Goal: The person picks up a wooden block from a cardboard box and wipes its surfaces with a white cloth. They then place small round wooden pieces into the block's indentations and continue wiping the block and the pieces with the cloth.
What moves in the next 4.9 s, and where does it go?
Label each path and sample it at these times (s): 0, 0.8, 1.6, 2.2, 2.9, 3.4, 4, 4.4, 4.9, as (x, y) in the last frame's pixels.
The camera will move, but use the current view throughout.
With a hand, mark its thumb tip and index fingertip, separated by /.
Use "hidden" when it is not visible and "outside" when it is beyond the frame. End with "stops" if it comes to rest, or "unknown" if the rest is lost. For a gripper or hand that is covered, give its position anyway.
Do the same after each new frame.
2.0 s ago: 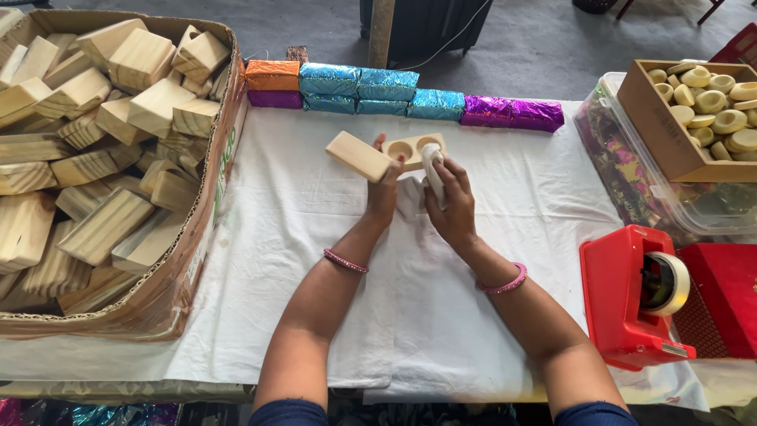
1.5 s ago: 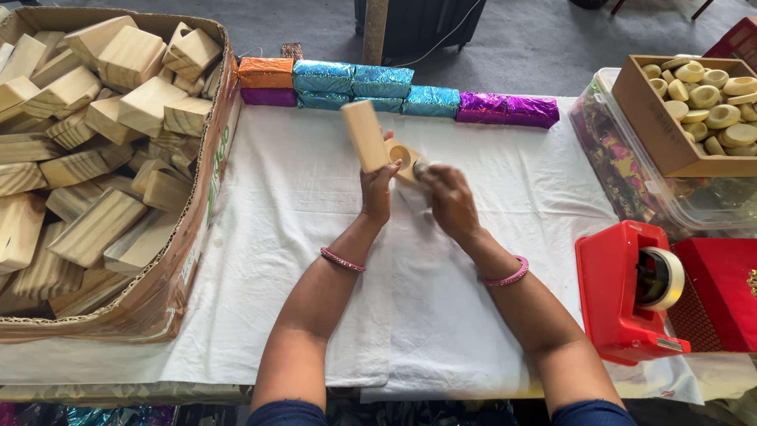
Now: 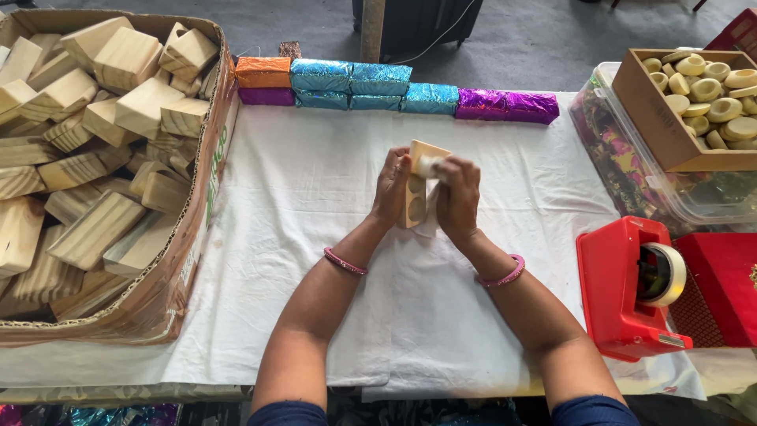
wooden block with two hollows and swivel lid: (418, 183) (418, 181) (412, 171) (406, 178) (402, 174) (410, 172) (419, 178) (420, 172) (397, 161)
white wiping cloth: (429, 189) (433, 201) (419, 201) (416, 212) (413, 185) (414, 187) (436, 195) (443, 182) (402, 177)
left hand: (403, 157)/(413, 153) (404, 158)/(410, 143) (402, 161)/(418, 161) (393, 155)/(405, 149) (397, 154)/(400, 147) (401, 156)/(413, 158) (413, 161)/(425, 162) (419, 165)/(422, 147) (384, 152)/(390, 139)
right hand: (441, 183)/(431, 175) (434, 185)/(434, 176) (425, 193)/(424, 181) (427, 203)/(421, 197) (428, 186)/(423, 171) (421, 193)/(415, 168) (456, 177)/(452, 165) (434, 176)/(458, 141) (397, 222)/(398, 184)

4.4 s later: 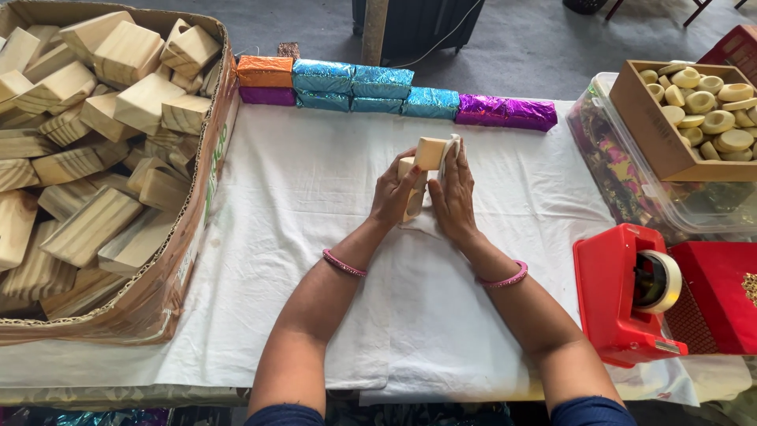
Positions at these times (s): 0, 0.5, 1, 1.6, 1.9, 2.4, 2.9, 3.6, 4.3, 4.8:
wooden block with two hollows and swivel lid: (418, 175) (395, 164) (383, 168) (400, 170) (407, 174) (408, 172) (383, 159) (392, 161) (389, 166) (420, 191)
white wiping cloth: (440, 185) (400, 179) (409, 209) (417, 166) (423, 165) (423, 189) (412, 214) (401, 189) (406, 195) (435, 156)
left hand: (417, 167)/(419, 150) (382, 155)/(388, 142) (353, 149)/(376, 148) (381, 154)/(407, 154) (387, 156)/(405, 151) (396, 159)/(402, 147) (367, 148)/(376, 143) (369, 152)/(372, 147) (372, 152)/(380, 146) (415, 168)/(435, 162)
right hand: (431, 179)/(455, 145) (394, 225)/(396, 186) (409, 218)/(407, 211) (416, 206)/(422, 163) (415, 196)/(421, 164) (409, 202)/(422, 156) (405, 199)/(407, 182) (405, 206)/(395, 190) (402, 206)/(408, 201) (422, 194)/(428, 164)

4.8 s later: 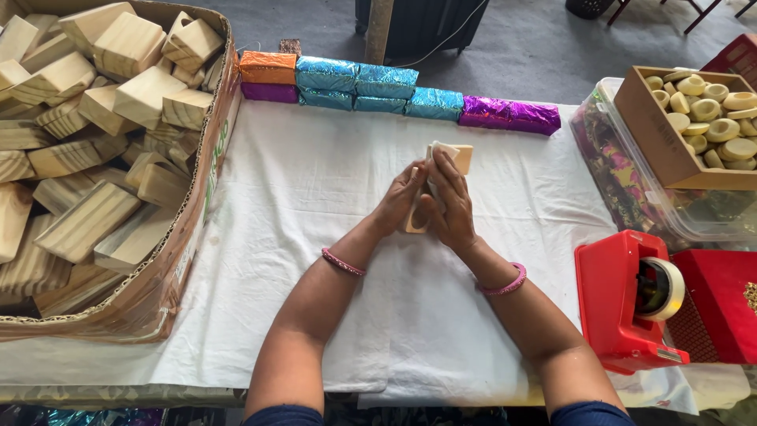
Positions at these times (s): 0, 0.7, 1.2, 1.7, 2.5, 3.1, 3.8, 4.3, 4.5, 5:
wooden block with two hollows and swivel lid: (425, 189) (410, 175) (417, 152) (408, 131) (418, 172) (416, 175) (422, 169) (417, 167) (436, 188) (433, 187)
white wiping cloth: (441, 155) (450, 197) (463, 197) (463, 197) (463, 197) (463, 197) (463, 197) (462, 152) stops
left hand: (420, 167)/(440, 161) (393, 152)/(413, 152) (415, 149)/(403, 138) (410, 151)/(401, 140) (417, 157)/(411, 149) (416, 159)/(410, 152) (419, 155)/(412, 144) (404, 152)/(402, 142) (438, 170)/(434, 152) (437, 175)/(438, 155)
right hand: (427, 193)/(433, 163) (473, 164)/(468, 153) (395, 206)/(396, 191) (379, 169)/(386, 156) (664, 111)/(689, 95) (688, 133)/(711, 130) (515, 169)/(524, 168) (460, 163)/(463, 145) (458, 177)/(451, 154) (456, 182)/(447, 157)

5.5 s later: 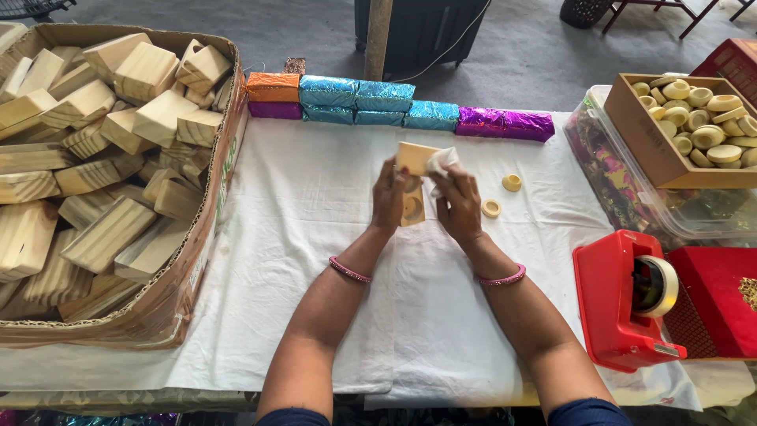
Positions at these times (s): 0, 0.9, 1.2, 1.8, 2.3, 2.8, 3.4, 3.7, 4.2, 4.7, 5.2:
wooden block with two hollows and swivel lid: (413, 185) (415, 170) (415, 169) (401, 171) (408, 180) (381, 173) (421, 191) (420, 190) (412, 188) stops
white wiping cloth: (442, 163) (422, 209) (429, 181) (415, 186) (439, 167) (440, 203) (440, 203) (440, 203) (440, 203) (434, 200) (431, 176)
small round wooden cup: (491, 208) (491, 208) (491, 208) (491, 208) (491, 208) (459, 199) (419, 187) (418, 185) (410, 185) (409, 187) (413, 193)
small round wooden cup: (512, 182) (512, 182) (512, 182) (512, 182) (512, 182) (512, 182) (512, 182) (477, 192) (417, 208) (412, 213) (414, 221)
left hand: (409, 172)/(410, 158) (412, 176)/(413, 173) (410, 173)/(413, 172) (373, 163)/(393, 155) (393, 164)/(400, 156) (360, 162)/(369, 155) (405, 164)/(419, 161) (419, 186)/(416, 165) (403, 173)/(406, 162) (397, 168)/(404, 163) (399, 168)/(413, 166)
right hand: (444, 192)/(433, 171) (423, 202)/(416, 187) (423, 204)/(413, 185) (414, 214)/(404, 204) (439, 193)/(435, 172) (463, 188)/(472, 181) (431, 190)/(435, 165) (508, 179)/(516, 165) (420, 221)/(421, 203) (455, 184)/(453, 176) (428, 206)/(417, 196)

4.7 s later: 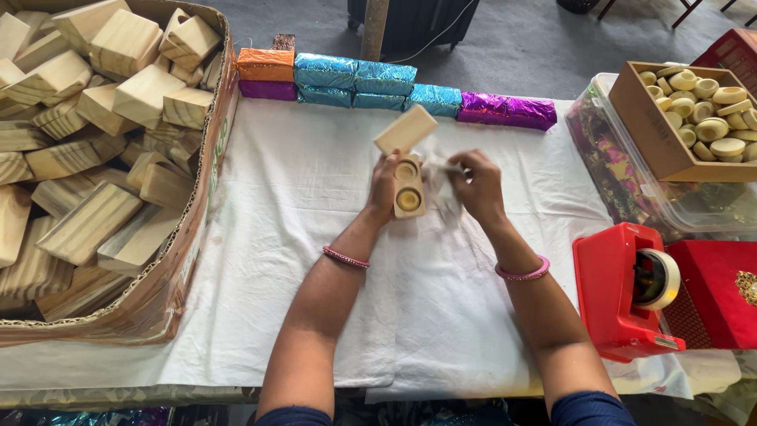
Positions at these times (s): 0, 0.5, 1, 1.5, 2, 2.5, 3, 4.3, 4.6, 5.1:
wooden block with two hollows and swivel lid: (407, 174) (408, 178) (385, 154) (415, 197) (398, 179) (398, 170) (418, 190) (408, 179) (409, 174) (403, 174)
white wiping cloth: (442, 186) (449, 160) (426, 167) (481, 185) (513, 166) (440, 167) (442, 178) (440, 190) (448, 176) (446, 183)
small round wooden cup: (406, 173) (409, 179) (413, 186) (417, 192) hidden hidden hidden hidden hidden hidden
small round wooden cup: (408, 200) (409, 207) (407, 213) (405, 218) hidden hidden hidden hidden hidden hidden
left hand: (392, 153)/(400, 148) (394, 152)/(409, 151) (374, 152)/(381, 142) (412, 158)/(431, 176) (398, 157)/(384, 140) (381, 150)/(381, 140) (424, 169)/(431, 151) (404, 161)/(407, 154) (411, 163)/(411, 156) (395, 152)/(395, 150)
right hand: (452, 171)/(450, 162) (425, 193)/(414, 182) (410, 210)/(402, 206) (476, 163)/(479, 135) (430, 186)/(434, 173) (441, 184)/(432, 176) (417, 197)/(436, 152) (421, 195)/(420, 185) (414, 199)/(423, 187) (415, 213)/(416, 204)

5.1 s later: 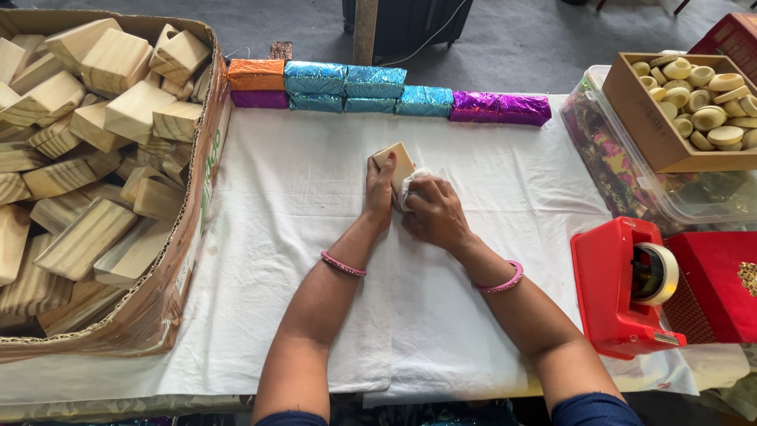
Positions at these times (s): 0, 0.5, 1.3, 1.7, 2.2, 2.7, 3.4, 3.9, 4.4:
wooden block with two hollows and swivel lid: (397, 175) (408, 193) (408, 197) (396, 178) (390, 181) (392, 173) (385, 169) (414, 204) (407, 192)
white wiping cloth: (414, 185) (421, 162) (426, 165) (412, 192) (407, 203) (406, 180) (418, 200) (426, 170) (429, 169)
left hand: (388, 153)/(388, 151) (405, 160)/(421, 159) (398, 157)/(414, 161) (374, 149)/(398, 152) (362, 150)/(379, 140) (379, 153)/(389, 140) (360, 149)/(366, 137) (433, 189)/(399, 142) (417, 170)/(390, 136)
right hand: (409, 214)/(409, 204) (421, 189)/(414, 174) (419, 192)/(417, 183) (407, 219)/(408, 217) (412, 217)/(409, 213) (410, 210)/(402, 204) (430, 191)/(426, 188) (438, 173)/(429, 170) (429, 172)/(425, 174)

